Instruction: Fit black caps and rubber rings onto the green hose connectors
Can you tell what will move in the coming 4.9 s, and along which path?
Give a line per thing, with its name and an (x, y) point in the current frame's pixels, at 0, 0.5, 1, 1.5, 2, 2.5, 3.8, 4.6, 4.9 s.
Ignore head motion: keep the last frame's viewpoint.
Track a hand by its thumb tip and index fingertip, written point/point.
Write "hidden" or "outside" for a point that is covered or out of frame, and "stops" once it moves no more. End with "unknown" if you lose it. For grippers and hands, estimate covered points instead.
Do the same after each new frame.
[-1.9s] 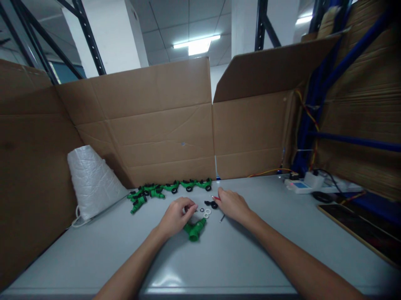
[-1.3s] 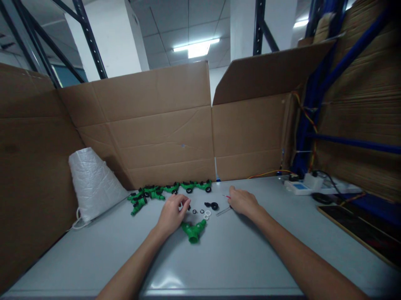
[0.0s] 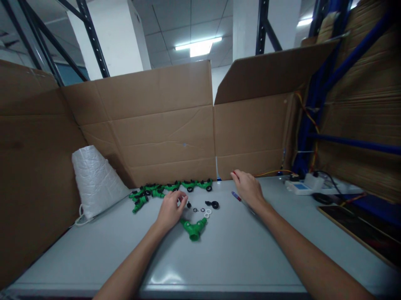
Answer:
red screwdriver: (233, 173) (231, 190) (230, 209) (234, 205) (239, 202) (244, 199) stops
left hand: (187, 198)/(187, 201) (187, 198)/(187, 201) (187, 199)/(186, 202) (183, 202)/(184, 203) (180, 207)/(194, 205) (183, 210)/(197, 210) (186, 205)/(193, 206) (181, 199)/(183, 200) (183, 200)/(187, 200)
right hand: (233, 174)/(235, 178) (219, 196)/(224, 199) (223, 196)/(225, 192) (237, 191)/(234, 189) (216, 194)/(214, 193) (207, 209)/(199, 211) (207, 205)/(203, 207) (213, 196)/(212, 198) (212, 197)/(210, 200)

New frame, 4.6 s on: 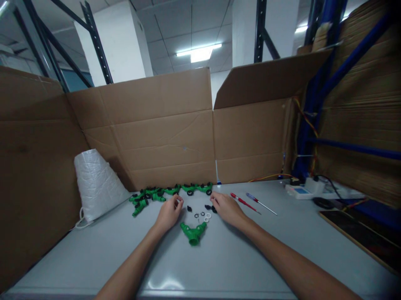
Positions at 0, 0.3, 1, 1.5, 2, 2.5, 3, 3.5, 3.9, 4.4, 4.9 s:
green Y-shaped hose connector: (194, 234) (194, 234) (194, 234) (194, 234) (194, 234) (193, 234) (193, 233) (194, 221) (197, 204) stops
left hand: (182, 202)/(183, 203) (183, 204)/(187, 204) (184, 200)/(183, 206) (182, 200)/(181, 206) (182, 201)/(181, 206) (182, 200)/(181, 206) (183, 201)/(182, 207) (185, 198)/(185, 206) (193, 201)/(193, 201) (197, 204)/(192, 208) (196, 204)/(191, 207)
right hand: (213, 199)/(212, 202) (212, 201)/(211, 204) (210, 202)/(208, 205) (203, 209)/(202, 213) (195, 231)/(197, 223) (196, 250)/(196, 228) (195, 251)/(196, 230) (195, 234)/(196, 220) (197, 215)/(200, 205) (194, 219)/(197, 206) (204, 204)/(196, 204)

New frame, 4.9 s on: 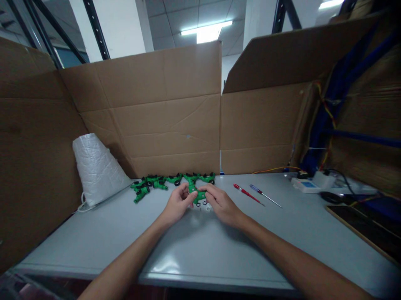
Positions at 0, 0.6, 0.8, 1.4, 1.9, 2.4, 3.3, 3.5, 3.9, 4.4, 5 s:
green Y-shaped hose connector: (197, 194) (196, 195) (197, 195) (198, 196) (197, 195) (197, 196) (195, 194) (195, 194) (195, 194) (186, 191) (185, 190)
left hand: (198, 193)/(192, 196) (199, 196)/(195, 195) (200, 196)/(196, 195) (200, 193)/(199, 195) (199, 194)/(199, 193) (198, 194)/(199, 194) (196, 190)/(196, 191) (196, 194)/(195, 193) (197, 195)/(195, 194) (185, 183)/(185, 189) (182, 181)/(185, 186)
right hand: (206, 194)/(198, 194) (205, 197)/(198, 196) (205, 197)/(198, 196) (208, 196)/(199, 196) (206, 198)/(196, 195) (206, 199)/(195, 197) (204, 198)/(200, 197) (204, 198)/(199, 198) (205, 197)/(202, 200) (210, 191)/(209, 195) (207, 196)/(205, 198)

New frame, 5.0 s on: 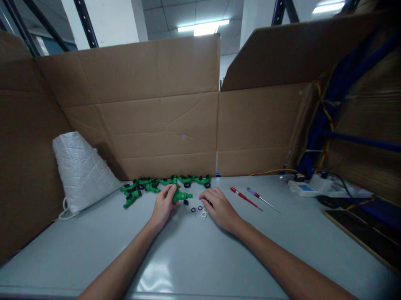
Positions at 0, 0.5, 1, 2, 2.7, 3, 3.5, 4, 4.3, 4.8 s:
green Y-shaped hose connector: (180, 194) (184, 198) (186, 198) (187, 199) (187, 199) (187, 198) (187, 198) (189, 200) (190, 200) (186, 201)
left hand: (177, 186)/(180, 190) (182, 188)/(186, 188) (184, 190)/(189, 187) (184, 190)/(186, 196) (181, 190)/(186, 199) (180, 189)/(185, 198) (180, 190)/(183, 200) (183, 192)/(184, 204) (183, 193)/(184, 204) (178, 193)/(180, 203)
right hand: (203, 200)/(201, 203) (200, 200)/(200, 204) (196, 207)/(196, 206) (200, 201)/(198, 203) (201, 200)/(199, 203) (201, 199)/(200, 203) (201, 198)/(200, 201) (204, 196)/(201, 199) (205, 194)/(201, 198) (202, 198)/(199, 202)

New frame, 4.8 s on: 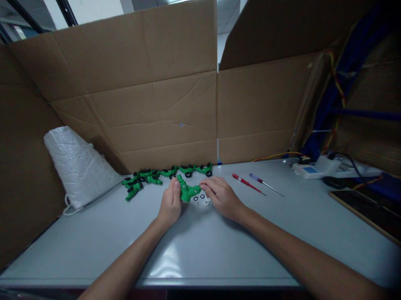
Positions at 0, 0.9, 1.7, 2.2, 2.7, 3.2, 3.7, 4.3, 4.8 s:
green Y-shaped hose connector: (187, 191) (188, 192) (189, 190) (189, 190) (190, 192) (191, 192) (191, 192) (184, 186) (177, 182)
left hand: (178, 183)/(181, 193) (180, 184)/(181, 193) (181, 184)/(182, 192) (184, 187)/(185, 188) (188, 191)/(187, 189) (186, 190)/(187, 189) (186, 189)/(187, 190) (176, 179)/(178, 188) (168, 174)/(175, 185)
right hand: (203, 186)/(200, 191) (202, 187)/(200, 190) (204, 187)/(200, 188) (200, 194)/(198, 194) (199, 195)/(200, 198) (200, 194)/(201, 199) (200, 194)/(201, 199) (206, 188)/(207, 192) (205, 189)/(208, 194)

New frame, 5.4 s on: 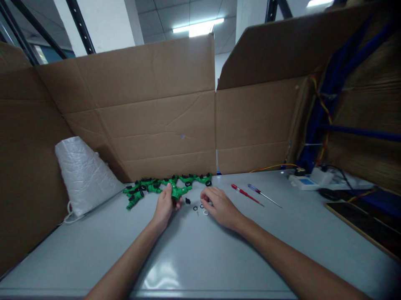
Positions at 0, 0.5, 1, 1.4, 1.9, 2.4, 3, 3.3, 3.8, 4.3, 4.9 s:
green Y-shaped hose connector: (179, 191) (177, 193) (175, 191) (175, 191) (174, 191) (176, 192) (179, 192) (181, 193) (184, 194) (188, 196) (187, 196)
small black cap: (187, 201) (187, 201) (187, 201) (187, 201) (187, 201) (196, 199) (201, 197) (201, 195) (203, 192) (198, 193) (195, 195)
left hand: (173, 183)/(179, 196) (171, 183)/(175, 197) (166, 183)/(172, 193) (166, 183)/(171, 191) (167, 182)/(170, 191) (170, 182)/(172, 192) (175, 184)/(175, 194) (177, 185)/(176, 194) (180, 187)/(181, 194) (186, 192)/(187, 197) (186, 192)/(186, 195)
right hand: (203, 200)/(203, 203) (201, 205)/(200, 205) (197, 213)/(189, 205) (190, 217)/(185, 206) (191, 215)/(189, 208) (196, 209)/(197, 207) (202, 206)/(194, 205) (206, 198)/(198, 196) (202, 193)/(199, 193) (198, 196)/(194, 193) (199, 199)/(194, 193)

